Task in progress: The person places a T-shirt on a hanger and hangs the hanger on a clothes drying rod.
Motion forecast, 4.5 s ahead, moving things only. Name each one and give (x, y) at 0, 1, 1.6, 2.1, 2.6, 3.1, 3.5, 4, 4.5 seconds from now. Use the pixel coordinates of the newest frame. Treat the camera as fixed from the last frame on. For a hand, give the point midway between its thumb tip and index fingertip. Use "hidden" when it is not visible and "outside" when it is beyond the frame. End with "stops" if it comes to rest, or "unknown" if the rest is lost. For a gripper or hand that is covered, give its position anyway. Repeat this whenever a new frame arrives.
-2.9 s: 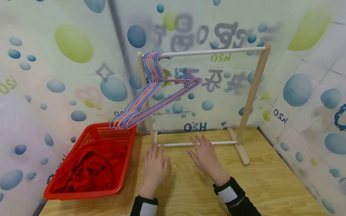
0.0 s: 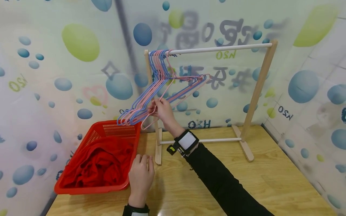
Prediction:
pink plastic hanger: (174, 86) (181, 83) (186, 92) (193, 114) (190, 131) (192, 140) (194, 146) (192, 149) (198, 150)
right hand: (157, 101) (168, 92) (178, 108) (188, 135) (191, 151) (199, 162) (207, 169) (212, 171) (219, 169)

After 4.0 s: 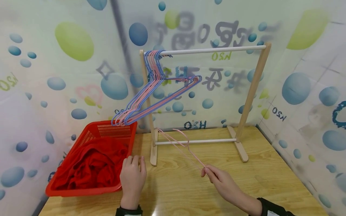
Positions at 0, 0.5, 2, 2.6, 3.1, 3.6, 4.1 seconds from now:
pink plastic hanger: (188, 150) (193, 151) (204, 158) (204, 158) (204, 158) (206, 157) (206, 155)
left hand: (146, 160) (143, 159) (110, 163) (86, 153) (89, 158) (78, 162) (79, 158)
right hand: (207, 172) (214, 170) (227, 173) stops

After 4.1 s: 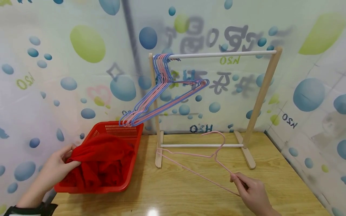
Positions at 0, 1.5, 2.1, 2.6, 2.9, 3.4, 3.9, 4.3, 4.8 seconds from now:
pink plastic hanger: (212, 160) (227, 152) (238, 149) (237, 149) (236, 149) (236, 150) (236, 150) (236, 150) (243, 151)
red T-shirt: (102, 162) (143, 151) (187, 152) (181, 168) (179, 172) (178, 172) (179, 174) (179, 174) (175, 172)
left hand: (87, 157) (153, 115) (168, 117) (172, 134) (171, 141) (172, 146) (173, 157) (169, 152) (170, 141)
right hand: (236, 179) (249, 175) (260, 173) (260, 173) (259, 174) (257, 174) (258, 175) (258, 175) (267, 175)

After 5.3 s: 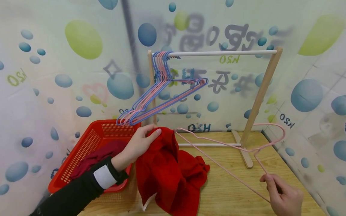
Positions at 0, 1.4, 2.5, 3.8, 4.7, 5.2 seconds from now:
pink plastic hanger: (250, 154) (241, 160) (233, 164) (224, 163) (218, 162) (214, 161)
red T-shirt: (170, 171) (172, 175) (172, 179) (174, 181) stops
left hand: (166, 133) (168, 140) (171, 151) (175, 164) stops
right hand: (270, 177) (264, 180) (253, 179) (247, 179) (240, 177) (237, 176)

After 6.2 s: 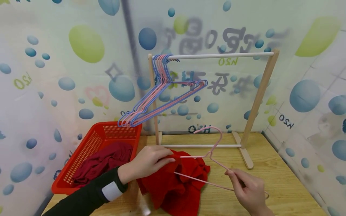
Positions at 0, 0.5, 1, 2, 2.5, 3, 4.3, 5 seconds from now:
pink plastic hanger: (208, 160) (205, 159) (200, 159) (194, 160) (192, 159) (185, 144) (166, 127) (165, 129)
red T-shirt: (175, 181) (175, 181) (174, 182) (173, 183) (173, 182) (174, 175) (178, 167) (193, 166)
left hand: (178, 160) (180, 161) (182, 161) (185, 161) (187, 160) (181, 147) (165, 134) (164, 137)
right hand: (232, 173) (230, 174) (225, 174) (220, 174) (218, 172) (222, 183) (222, 148) (249, 135)

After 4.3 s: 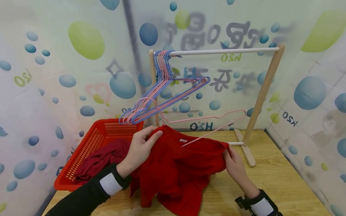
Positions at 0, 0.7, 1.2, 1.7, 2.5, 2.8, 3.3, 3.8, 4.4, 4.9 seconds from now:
pink plastic hanger: (168, 125) (167, 127) (164, 132) (165, 138) (175, 145) (177, 144) stops
red T-shirt: (180, 165) (195, 164) (196, 168) (199, 169) (202, 174) (200, 174) (199, 173) (197, 174) (195, 176) (193, 176)
left hand: (167, 132) (166, 135) (164, 140) (166, 148) (173, 153) (176, 150) stops
right hand: (225, 146) (252, 133) (253, 134) (262, 136) (255, 143) (250, 147) (245, 150) (239, 151) (230, 153) (227, 152)

